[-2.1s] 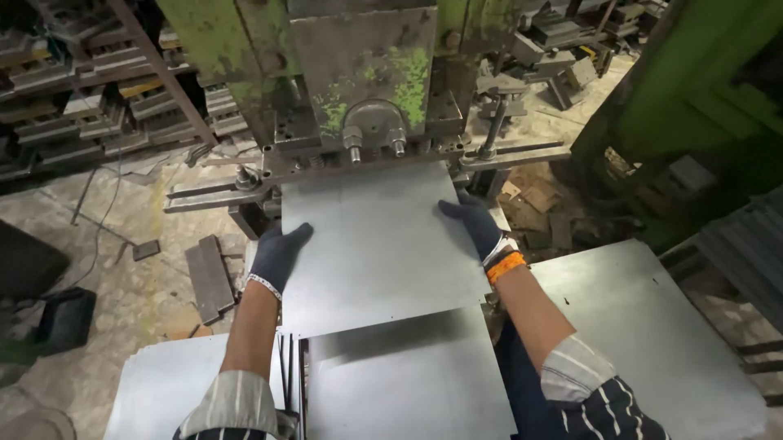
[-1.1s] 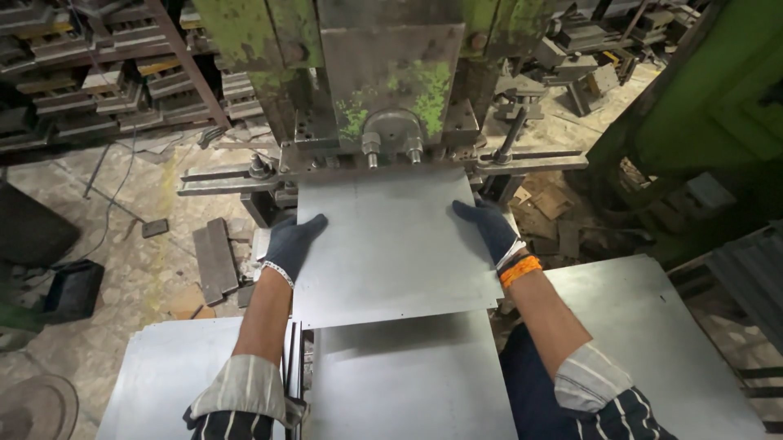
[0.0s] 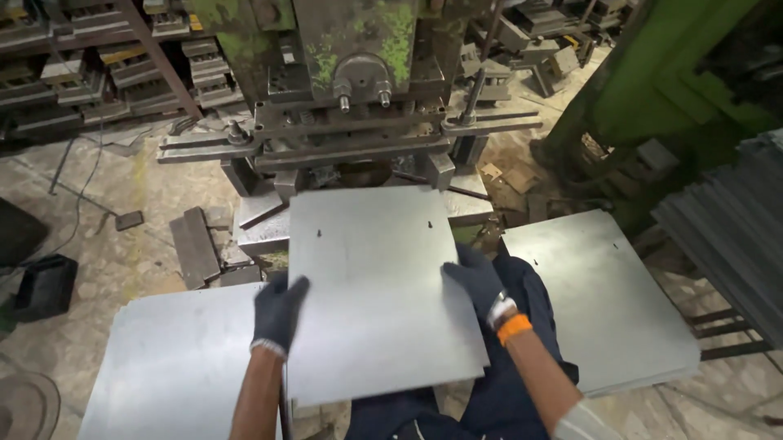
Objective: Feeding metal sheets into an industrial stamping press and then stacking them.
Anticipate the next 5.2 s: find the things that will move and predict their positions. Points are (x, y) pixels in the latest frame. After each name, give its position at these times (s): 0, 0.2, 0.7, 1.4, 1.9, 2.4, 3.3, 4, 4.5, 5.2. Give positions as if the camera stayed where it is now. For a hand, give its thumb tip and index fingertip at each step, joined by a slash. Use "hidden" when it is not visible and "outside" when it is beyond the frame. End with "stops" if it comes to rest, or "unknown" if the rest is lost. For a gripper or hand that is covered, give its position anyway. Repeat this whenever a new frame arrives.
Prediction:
silver metal sheet: (177, 373) (177, 373) (194, 394) (211, 359) (343, 260) (367, 215) (366, 201) (363, 205) (381, 295) (389, 275)
silver metal sheet: hidden hidden hidden (172, 359) (172, 359) (172, 359) (172, 359) (172, 359) (172, 359) (176, 387)
left hand: (302, 280)/(293, 271) (244, 267)/(229, 264) (53, 351)/(17, 338) (144, 349)/(113, 348) (252, 280)/(253, 270) (303, 207)/(291, 198) (302, 174)/(290, 178) (303, 173)/(291, 175) (304, 296)/(297, 289) (78, 348)/(28, 339)
right hand: (445, 267)/(452, 248) (432, 249)/(431, 238) (235, 320)/(247, 318) (214, 304)/(229, 297) (404, 223)/(398, 204) (423, 176)/(429, 164) (420, 152)/(425, 146) (417, 162)/(427, 147) (442, 269)/(438, 254) (238, 335)/(236, 332)

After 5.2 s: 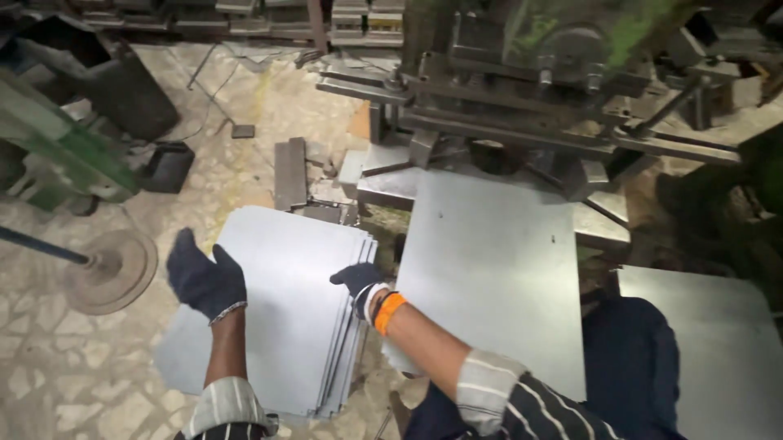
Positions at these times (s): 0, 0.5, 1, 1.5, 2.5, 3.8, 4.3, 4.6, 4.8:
silver metal sheet: (272, 308) (270, 295) (349, 268) (501, 222) (511, 177) (494, 284) (487, 279) stops
silver metal sheet: hidden hidden (269, 283) (269, 283) (269, 283) (269, 283) (269, 283) (269, 283) (271, 305)
left hand: (217, 249)/(186, 227) (300, 294)/(267, 282) (278, 247)/(264, 253) (446, 210)/(423, 196) (460, 134)/(441, 138) (437, 264)/(421, 244) (378, 229)/(365, 219) (297, 220)/(292, 213) (222, 231)/(199, 212)
right hand: (338, 283)/(335, 279) (333, 325)/(335, 324) (404, 235)/(407, 243) (593, 219)/(605, 210) (598, 151)/(605, 144) (581, 274)/(601, 255) (551, 251)/(564, 232) (366, 250)/(371, 235) (335, 262)/(349, 257)

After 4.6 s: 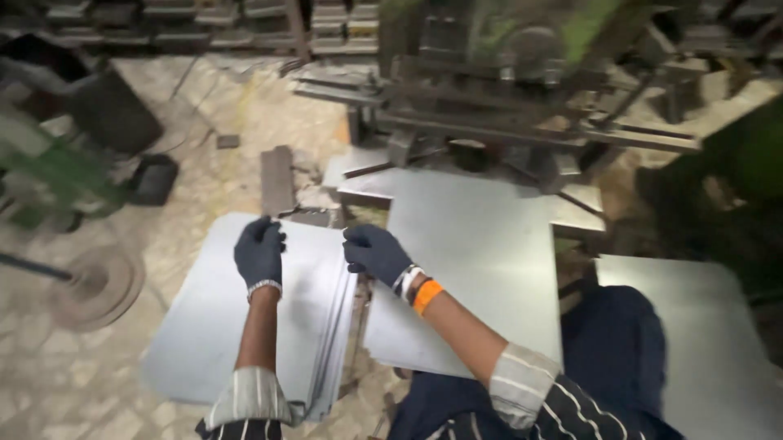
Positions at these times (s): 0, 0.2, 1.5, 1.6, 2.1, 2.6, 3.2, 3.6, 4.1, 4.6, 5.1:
silver metal sheet: (245, 312) (257, 314) (407, 240) (439, 224) (475, 185) (476, 170) (480, 171) (482, 173) (488, 222) (480, 255) (480, 255)
left hand: (274, 226)/(269, 219) (198, 243)/(173, 225) (332, 245)/(324, 226) (371, 232)/(361, 215) (427, 164)/(404, 167) (426, 139)/(406, 147) (427, 136)/(409, 146) (434, 141)/(412, 153) (430, 211)/(406, 196) (406, 231)/(381, 208) (410, 225)/(395, 207)
right hand: (345, 251)/(349, 236) (316, 266)/(331, 260) (493, 212)/(511, 204) (533, 210)/(548, 201) (545, 178)/(553, 165) (548, 146)/(553, 141) (549, 147)/(555, 142) (545, 147)/(551, 140) (546, 220)/(568, 201) (556, 256)/(578, 234) (401, 228)/(404, 205)

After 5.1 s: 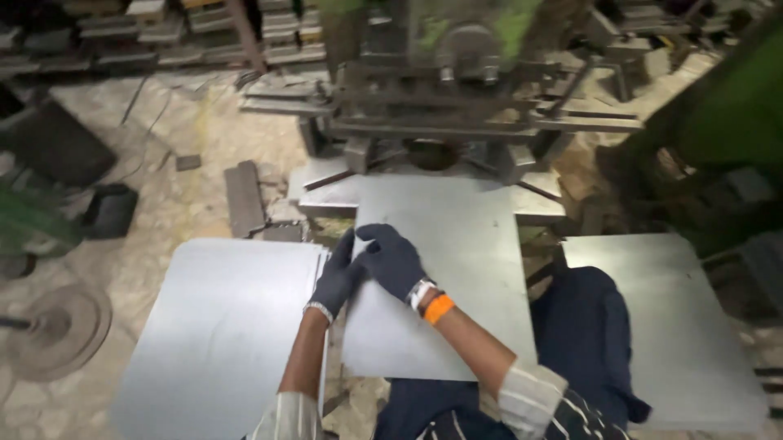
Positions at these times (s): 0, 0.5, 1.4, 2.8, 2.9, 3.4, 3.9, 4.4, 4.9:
silver metal sheet: (220, 340) (218, 336) (295, 286) (441, 176) (441, 178) (435, 180) (441, 185) (437, 284) (435, 271)
left hand: (367, 251)/(351, 231) (161, 292)/(117, 280) (211, 299)/(202, 303) (384, 151)/(368, 152) (381, 151)/(366, 154) (382, 148)/(366, 152) (391, 161)/(369, 153) (372, 283)/(362, 262) (307, 243)/(300, 236)
right hand: (357, 255)/(358, 230) (296, 303)/(314, 298) (358, 246)/(366, 242) (507, 145)/(515, 137) (508, 145)/(515, 137) (505, 146)/(512, 140) (505, 160)/(515, 144) (521, 276)/(521, 249) (423, 241)/(422, 230)

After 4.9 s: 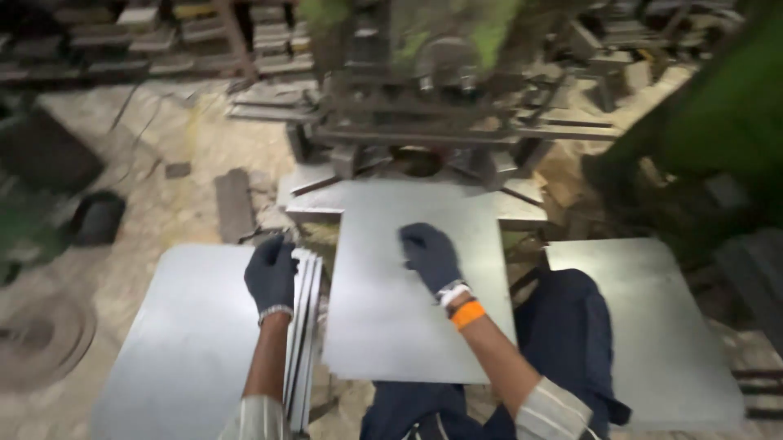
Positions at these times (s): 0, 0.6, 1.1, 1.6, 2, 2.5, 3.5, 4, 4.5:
silver metal sheet: (196, 348) (188, 335) (207, 328) (347, 235) (430, 207) (439, 178) (439, 169) (429, 173) (425, 176)
left hand: (289, 247)/(282, 240) (215, 315)/(178, 310) (217, 307)/(195, 308) (290, 287)/(275, 275) (356, 241)/(350, 229) (355, 191)/(338, 185) (371, 157)/(355, 161) (369, 153)/(350, 161) (366, 151)/(346, 156)
right hand: (403, 244)/(402, 233) (291, 319)/(284, 324) (265, 336)/(266, 333) (426, 217)/(426, 210) (497, 203)/(493, 191) (488, 169)/(498, 159) (488, 149)/(495, 142) (482, 152)/(488, 149) (484, 146)/(491, 136)

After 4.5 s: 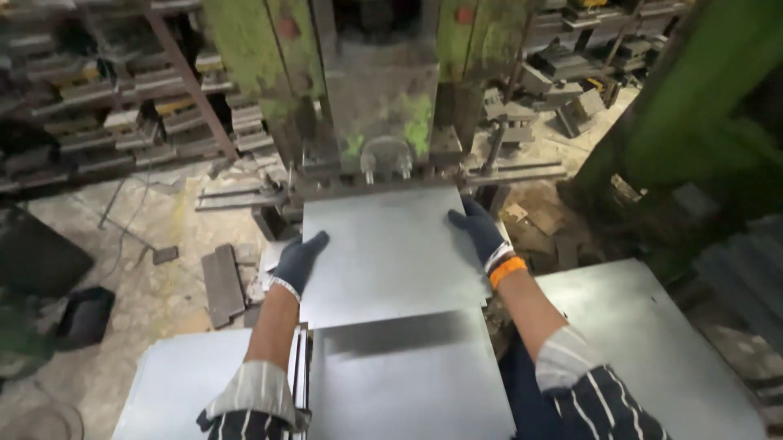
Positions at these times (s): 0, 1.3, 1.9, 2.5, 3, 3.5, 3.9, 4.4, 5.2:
silver metal sheet: (389, 253) (418, 378) stops
silver metal sheet: (190, 391) (190, 391) outside (269, 387) (396, 301) (399, 247) (398, 244) (401, 242) (394, 245)
left hand: (327, 234)/(311, 237) (249, 355)/(215, 347) (237, 427)/(200, 423) (202, 428)/(207, 408) (338, 298)/(323, 288) (342, 229)/(329, 228) (337, 225)/(325, 227) stops
right hand: (446, 212)/(453, 198) (309, 362)/(299, 346) (289, 429)/(263, 422) (347, 343)/(342, 339) (457, 270)/(469, 250) (460, 210)/(465, 202) (449, 208)/(455, 199) stops

